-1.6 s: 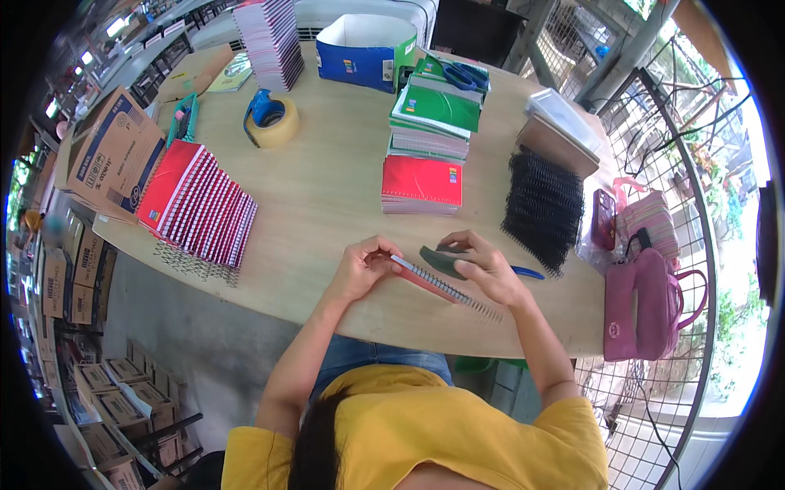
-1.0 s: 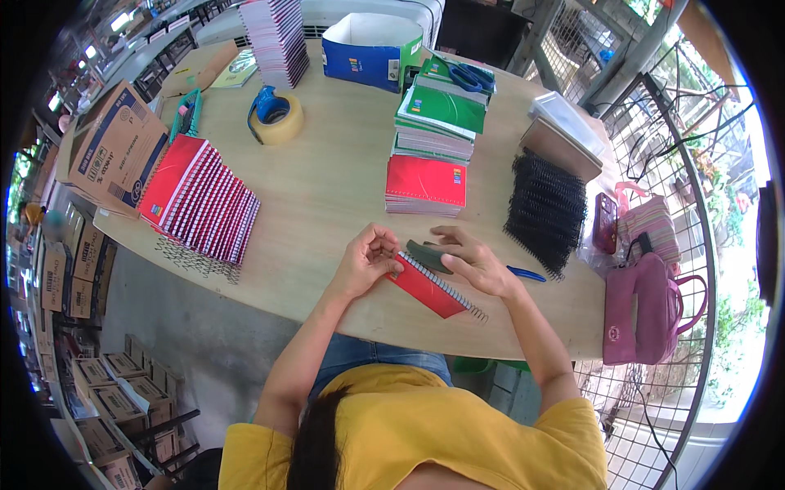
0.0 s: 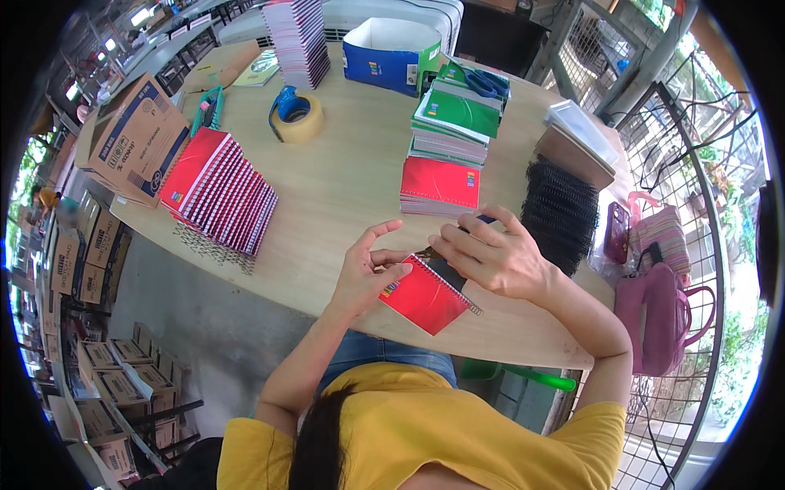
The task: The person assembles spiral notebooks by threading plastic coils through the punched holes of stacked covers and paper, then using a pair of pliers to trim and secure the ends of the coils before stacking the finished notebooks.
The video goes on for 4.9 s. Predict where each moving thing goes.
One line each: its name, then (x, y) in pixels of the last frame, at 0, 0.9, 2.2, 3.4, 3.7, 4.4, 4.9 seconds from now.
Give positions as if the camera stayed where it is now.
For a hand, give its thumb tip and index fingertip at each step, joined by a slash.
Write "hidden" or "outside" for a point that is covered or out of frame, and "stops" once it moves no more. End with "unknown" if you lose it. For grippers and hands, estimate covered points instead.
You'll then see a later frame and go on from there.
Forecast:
red spiral notebook: (426, 295) (181, 175) (189, 169) stops
red spiral notebook: (440, 181) (440, 181) (464, 265) (435, 274) (438, 280) (432, 277) (429, 275)
blue-handled pliers: (451, 240) (528, 254) stops
black spiral coil: hidden hidden hidden hidden (524, 272) (494, 284) (487, 282)
black spiral coil: hidden hidden hidden hidden (528, 244) (531, 267) (531, 267)
left hand: (409, 267)/(397, 223) (203, 107)/(209, 104) (432, 239)/(452, 218) (416, 264)/(421, 260) (430, 273)/(425, 265) (423, 270)/(417, 263) (421, 269)/(413, 264)
right hand: (464, 261)/(443, 238) (529, 264)/(530, 240) (473, 270)/(480, 230) (555, 251)/(545, 229) (506, 274)/(501, 265) (484, 286)/(479, 280) (477, 286)/(474, 274)

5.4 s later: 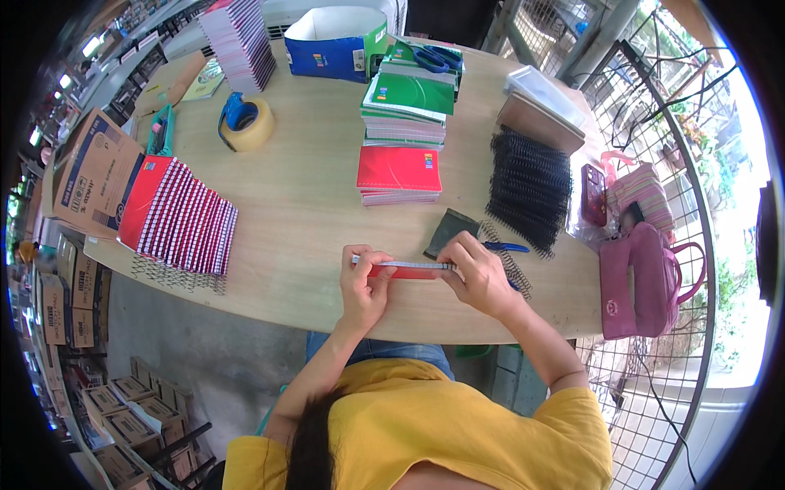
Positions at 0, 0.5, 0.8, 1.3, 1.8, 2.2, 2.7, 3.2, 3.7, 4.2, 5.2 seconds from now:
red spiral notebook: (404, 269) (396, 276) (393, 275) (402, 276) (406, 274) (406, 291) (394, 289) (398, 289) (407, 285) (409, 285) (406, 296)
dark green rubber pad: (451, 233) (452, 220) (465, 260) (435, 253) (436, 243) (416, 254) (406, 254) stops
blue-handled pliers: (500, 250) (500, 250) (500, 250) (500, 250) (500, 250) (500, 250) (500, 250) (500, 250) (500, 250) (462, 244) (389, 272)
black spiral coil: (457, 266) (463, 276) (462, 282) (459, 291) (431, 276) (419, 287) (405, 281) (411, 276) (420, 270) (423, 271) (423, 279)
black spiral coil: (507, 260) (507, 260) (507, 260) (507, 260) (507, 260) (507, 260) (507, 260) (493, 246) hidden hidden hidden
left hand: (395, 264)/(387, 260) (411, 278)/(378, 257) (410, 277)/(376, 258) (417, 279)/(383, 259) (391, 265)/(374, 245) (380, 263)/(374, 254) (361, 268)/(355, 238) (366, 266)/(355, 230) (376, 259)/(362, 224) (384, 261)/(369, 218) (384, 263)/(365, 220)
right hand: (438, 279)/(440, 262) (457, 251)/(442, 221) (458, 269)/(441, 264) (447, 264)/(432, 258) (433, 249)/(427, 242) (419, 256)/(412, 249) (494, 244)/(500, 239) (497, 260)/(503, 249) (522, 206)/(528, 192) (466, 257)/(468, 219) (430, 261)/(411, 237)

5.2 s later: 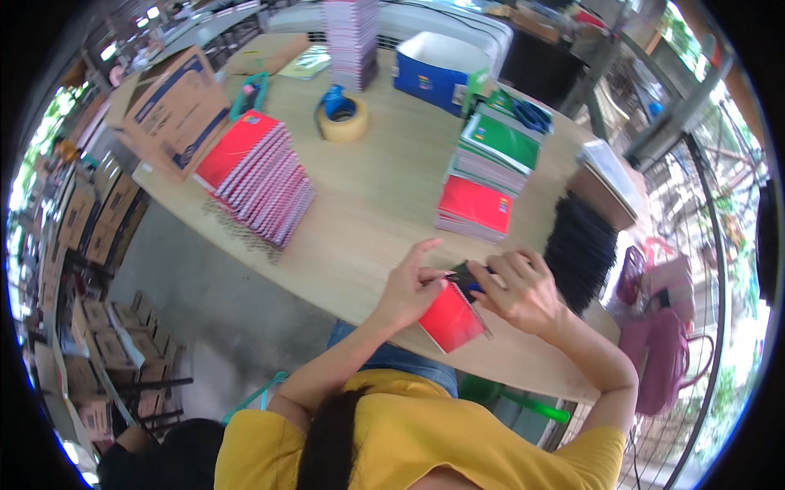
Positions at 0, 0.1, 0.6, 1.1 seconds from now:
red spiral notebook: (450, 318) (450, 315) (446, 313) (218, 120)
blue-handled pliers: (476, 282) (480, 276) (475, 282) (535, 276)
black spiral coil: (470, 307) (469, 306) (464, 302) (205, 89)
left hand: (440, 283)/(434, 240) (442, 282)/(435, 239) (439, 278)/(436, 243) (175, 123)/(173, 99)
right hand: (484, 292)/(476, 266) (489, 288)/(483, 259) (484, 292)/(480, 270) (541, 285)/(541, 269)

